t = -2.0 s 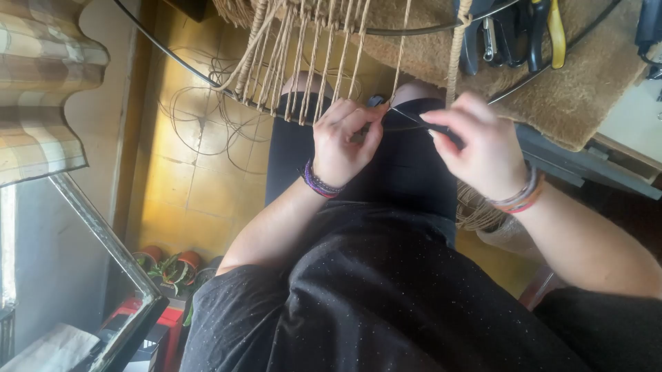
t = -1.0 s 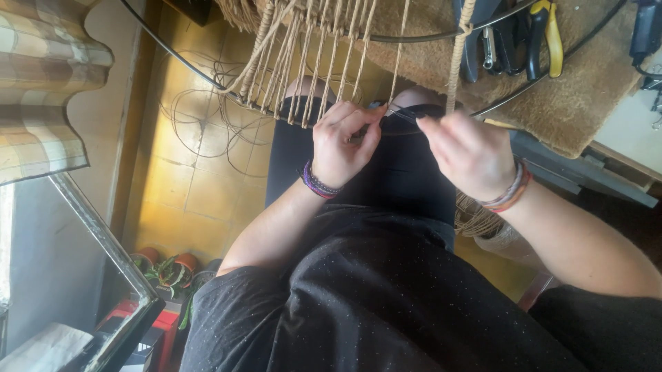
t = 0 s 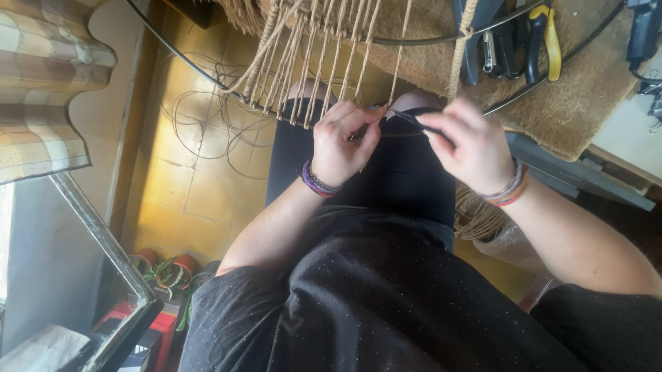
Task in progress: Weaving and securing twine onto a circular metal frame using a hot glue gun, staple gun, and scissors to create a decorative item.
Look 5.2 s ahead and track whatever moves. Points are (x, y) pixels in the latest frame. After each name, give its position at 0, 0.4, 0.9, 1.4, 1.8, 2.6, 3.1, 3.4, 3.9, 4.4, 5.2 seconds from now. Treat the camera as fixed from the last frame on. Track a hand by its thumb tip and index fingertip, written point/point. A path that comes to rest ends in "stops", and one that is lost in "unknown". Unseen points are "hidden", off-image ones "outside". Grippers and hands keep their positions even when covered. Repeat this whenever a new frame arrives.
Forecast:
black tweezers: (414, 121) (410, 118) (418, 123) (418, 123) (416, 122) (441, 130) (600, 73) (583, 105) stops
grey plier stapler: (472, 52) (472, 52) (472, 52) (472, 52) (472, 52) (472, 52) (472, 52) (472, 52) (506, 42) (465, 146) (394, 153)
working strand of twine: (392, 93) (391, 92) (392, 91) (393, 90) (393, 90) (398, 81) (408, 92) (401, 96) (398, 100) (381, 116) (374, 121)
left hand: (378, 117)/(380, 118) (376, 119)/(378, 119) (376, 118)/(378, 119) (380, 116)/(383, 114) (381, 118)/(382, 113) (381, 109)/(383, 107) (388, 123)/(389, 124) (378, 127)/(381, 125) (375, 128)/(378, 127) (365, 135)/(368, 134) (353, 143)/(358, 138)
right hand: (433, 128)/(422, 121) (430, 131)/(420, 126) (428, 125)/(419, 117) (424, 130)/(421, 119) (428, 127)/(420, 119) (464, 156)/(453, 148) (583, 127)/(601, 85) (473, 67)/(522, 32) (481, 93)/(542, 50) (437, 178)/(419, 162) (394, 168)/(396, 142)

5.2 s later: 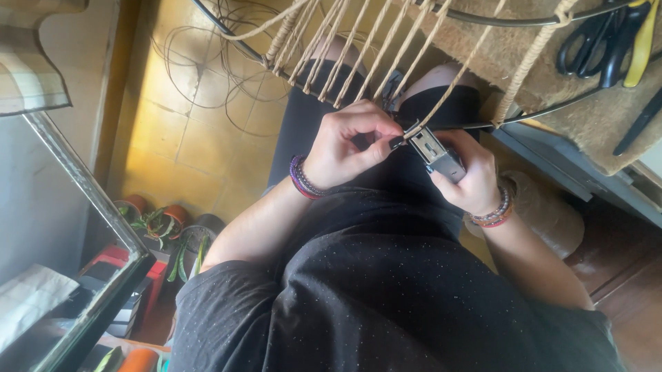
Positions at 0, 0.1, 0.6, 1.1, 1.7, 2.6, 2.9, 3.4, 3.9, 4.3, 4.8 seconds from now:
grey plier stapler: (438, 155) (437, 157) (434, 156) (433, 157) (556, 142) (570, 26) stops
yellow and black pliers: (631, 36) (631, 36) (631, 36) (631, 36) (631, 36) (631, 36) (630, 9) (495, 144) (450, 144) (449, 143) (488, 145)
working strand of twine: (426, 118) (425, 122) (426, 124) (428, 120) (440, 115) (451, 108) (458, 104) (453, 107) (459, 108) (459, 108) (457, 93)
left hand: (396, 141)/(403, 135) (395, 141)/(402, 136) (393, 142)/(398, 138) (394, 139)/(401, 135) (419, 137)/(423, 137) (441, 136)/(447, 134) (448, 134)/(450, 131) (446, 134)/(443, 133) (445, 135)/(447, 133) (442, 133)/(441, 134) (461, 122)/(460, 117)
right hand: (428, 167)/(433, 134) (427, 168)/(433, 136) (424, 164)/(434, 137) (421, 166)/(431, 136) (532, 184)/(551, 135) (624, 39)/outside (611, 37)/(656, 26) (489, 169)/(492, 149) (457, 163)/(449, 143) (462, 167)/(459, 133) (502, 171)/(506, 146)

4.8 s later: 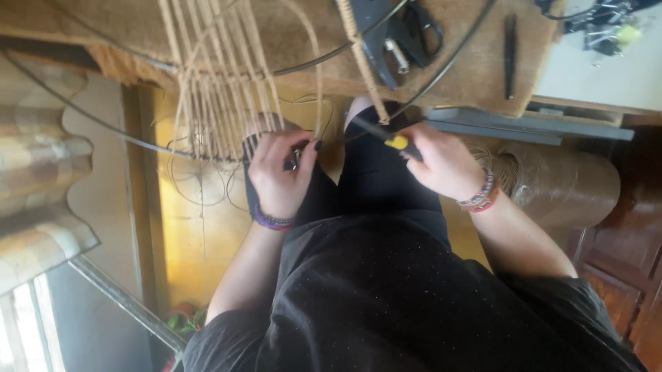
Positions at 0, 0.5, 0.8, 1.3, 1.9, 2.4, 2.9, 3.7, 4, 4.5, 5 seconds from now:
yellow and black pliers: (394, 141) (447, 23) stops
hot glue gun: outside outside outside outside outside outside outside outside outside outside (542, 80)
small brown paper strip: hidden hidden hidden hidden (400, 175) (332, 183) (350, 163) (384, 124) (391, 123) (392, 137) (383, 142)
working strand of twine: (319, 119) (314, 100) stops
left hand: (314, 139)/(311, 136) (451, 135)/(455, 126) (464, 124)/(470, 117) (433, 144)/(441, 138) (394, 163)/(398, 180) (314, 182)/(323, 190) (290, 127)/(296, 128) (373, 119)/(378, 124) (381, 116)/(386, 121) (380, 124)/(384, 140) (366, 129)/(384, 142)
right hand: (412, 157)/(403, 136) (448, 58)/(469, 21) (558, 73)/(545, 43) (567, 68)/(552, 38) (421, 175)/(406, 175) (340, 174)/(339, 171) (340, 138)/(344, 135) outside outside outside (538, 119)/(558, 49)

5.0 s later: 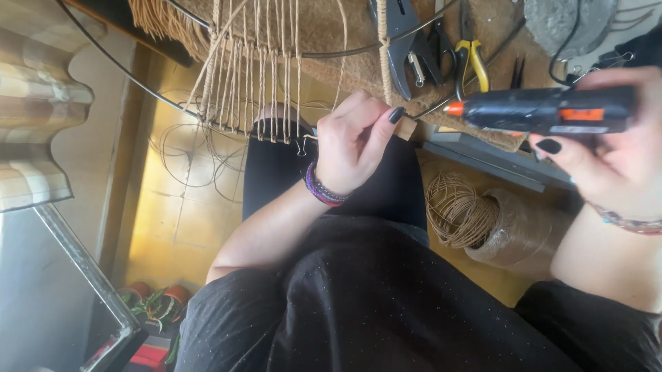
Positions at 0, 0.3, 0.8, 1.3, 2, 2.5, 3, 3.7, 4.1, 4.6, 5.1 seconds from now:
hot glue gun: (548, 111) (498, 123) (487, 128) (489, 124) (488, 137) (479, 135) (490, 116) (572, 27) (547, 8) (524, 42) hidden
small brown paper strip: (405, 128) (402, 127) (399, 125) (399, 127) (395, 125) (395, 127) (399, 125) (408, 118) (318, 103) (291, 130) (300, 179)
working strand of twine: (340, 81) (340, 81) (340, 81) (340, 81) (340, 81) (340, 81) (340, 81) (340, 81) (340, 81) (335, 157) (339, 196)
left hand: (394, 111)/(405, 131) (389, 110)/(389, 130) (389, 110)/(405, 126) (387, 110)/(391, 131) (383, 109)/(383, 131) (385, 109)/(391, 129) (388, 107)/(398, 126) (401, 104)/(408, 118) (304, 91)/(317, 102) (280, 122)/(288, 123) (297, 178)/(298, 166)
right hand: (542, 141)/(568, 83) (505, 147)/(537, 108) (495, 151)/(520, 111) (492, 145)/(526, 108) (498, 154)/(525, 122) (490, 155)/(517, 120) (497, 141)/(527, 107) (564, 59)/(593, 30) (519, 56)/(521, 29) (341, 137)/(342, 141) (345, 206)/(339, 204)

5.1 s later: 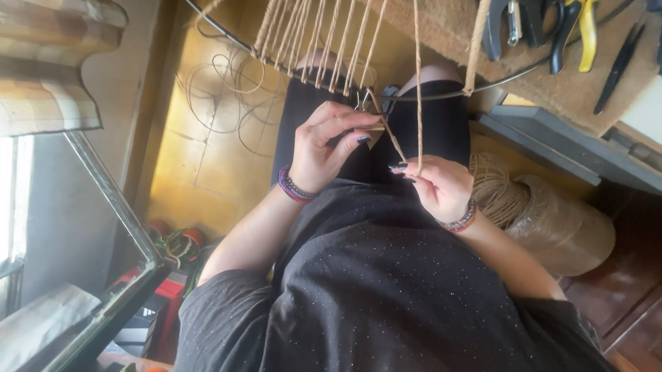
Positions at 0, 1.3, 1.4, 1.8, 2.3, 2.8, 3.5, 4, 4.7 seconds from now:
small brown paper strip: (374, 134) hidden hidden hidden hidden hidden hidden hidden (389, 150)
left hand: (370, 133)/(375, 119) (382, 138)/(383, 144) (383, 137)/(384, 142) (383, 134)/(383, 140) (388, 134)/(386, 139) (385, 142)/(393, 146) (391, 141)/(399, 144) (393, 141)/(399, 147) (375, 165)/(394, 113)

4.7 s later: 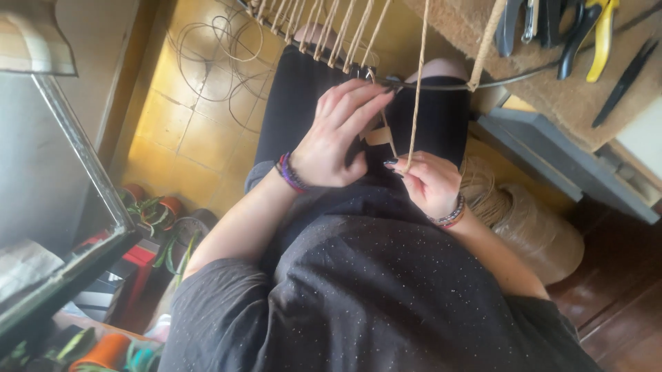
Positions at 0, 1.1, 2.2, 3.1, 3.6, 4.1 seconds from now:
small brown paper strip: (379, 136) (394, 130) (385, 133) (397, 129) stops
left hand: (363, 151)/(389, 98) (393, 147)/(386, 125) (372, 136)/(368, 142) (394, 145)/(390, 126) (389, 141)/(383, 113) (392, 143)/(385, 111)
right hand: (405, 171)/(394, 164) (410, 161)/(398, 167) (411, 162)/(405, 175) (417, 151)/(415, 154) (386, 120)/(393, 128) (390, 132)/(398, 127)

